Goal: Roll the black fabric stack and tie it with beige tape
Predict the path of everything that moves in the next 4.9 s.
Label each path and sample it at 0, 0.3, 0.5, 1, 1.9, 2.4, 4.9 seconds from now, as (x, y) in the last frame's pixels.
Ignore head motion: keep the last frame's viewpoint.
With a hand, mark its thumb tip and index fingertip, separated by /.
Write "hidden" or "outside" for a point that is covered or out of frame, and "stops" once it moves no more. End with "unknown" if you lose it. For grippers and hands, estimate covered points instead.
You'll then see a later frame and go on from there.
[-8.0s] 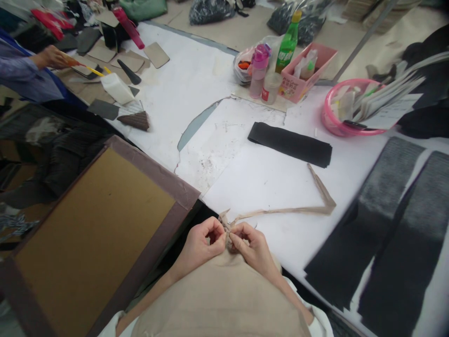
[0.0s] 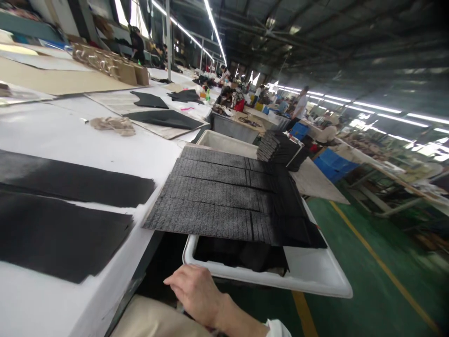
right hand: (172, 289)/(165, 284) (226, 250)/(227, 241) (257, 245)/(260, 235) (268, 250)/(274, 233) (261, 243)/(263, 229) (257, 238)/(259, 229) unknown

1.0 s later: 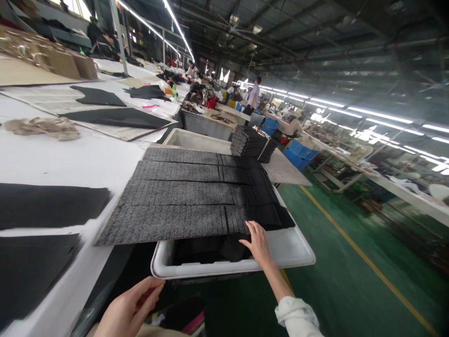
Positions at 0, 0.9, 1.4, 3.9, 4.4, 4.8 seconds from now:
left hand: (163, 294)/(165, 287) (161, 294)/(163, 291) (161, 295)/(164, 294) (161, 302)/(164, 305) (137, 300)/(143, 282) unknown
right hand: (242, 238)/(246, 222) (235, 233)/(236, 219) (230, 229)/(232, 221) unknown

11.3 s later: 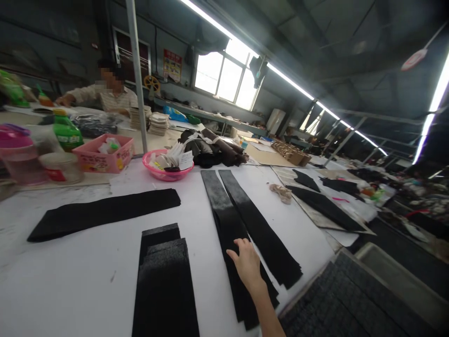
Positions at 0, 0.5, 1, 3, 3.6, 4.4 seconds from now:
stack of black fabric strips: (165, 295) (165, 295) (165, 295) (165, 295) (165, 295) (174, 315)
black fabric strip: (235, 243) (233, 246) (238, 250) outside outside outside
right hand: (233, 248)/(234, 242) (226, 222)/(228, 216) (233, 218)/(231, 222) unknown

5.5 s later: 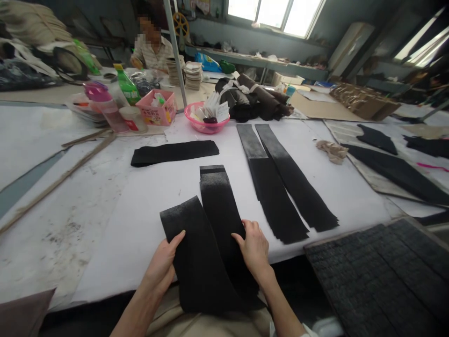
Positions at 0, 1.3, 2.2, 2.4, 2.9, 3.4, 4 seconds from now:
stack of black fabric strips: (226, 225) (236, 210) (230, 206) (231, 206) (221, 188) stops
black fabric strip: (198, 260) (223, 258) (214, 257) (212, 256) (228, 231) (227, 209) (236, 201)
left hand: (187, 231)/(189, 224) (213, 245)/(215, 236) (205, 248)/(206, 241) (203, 246)/(203, 239) (218, 219)/(223, 216) (208, 193)/(208, 202) (207, 197)/(208, 203)
right hand: (237, 233)/(242, 223) (250, 235)/(251, 223) (242, 236)/(247, 220) (243, 236)/(247, 222) (230, 196)/(228, 204) unknown

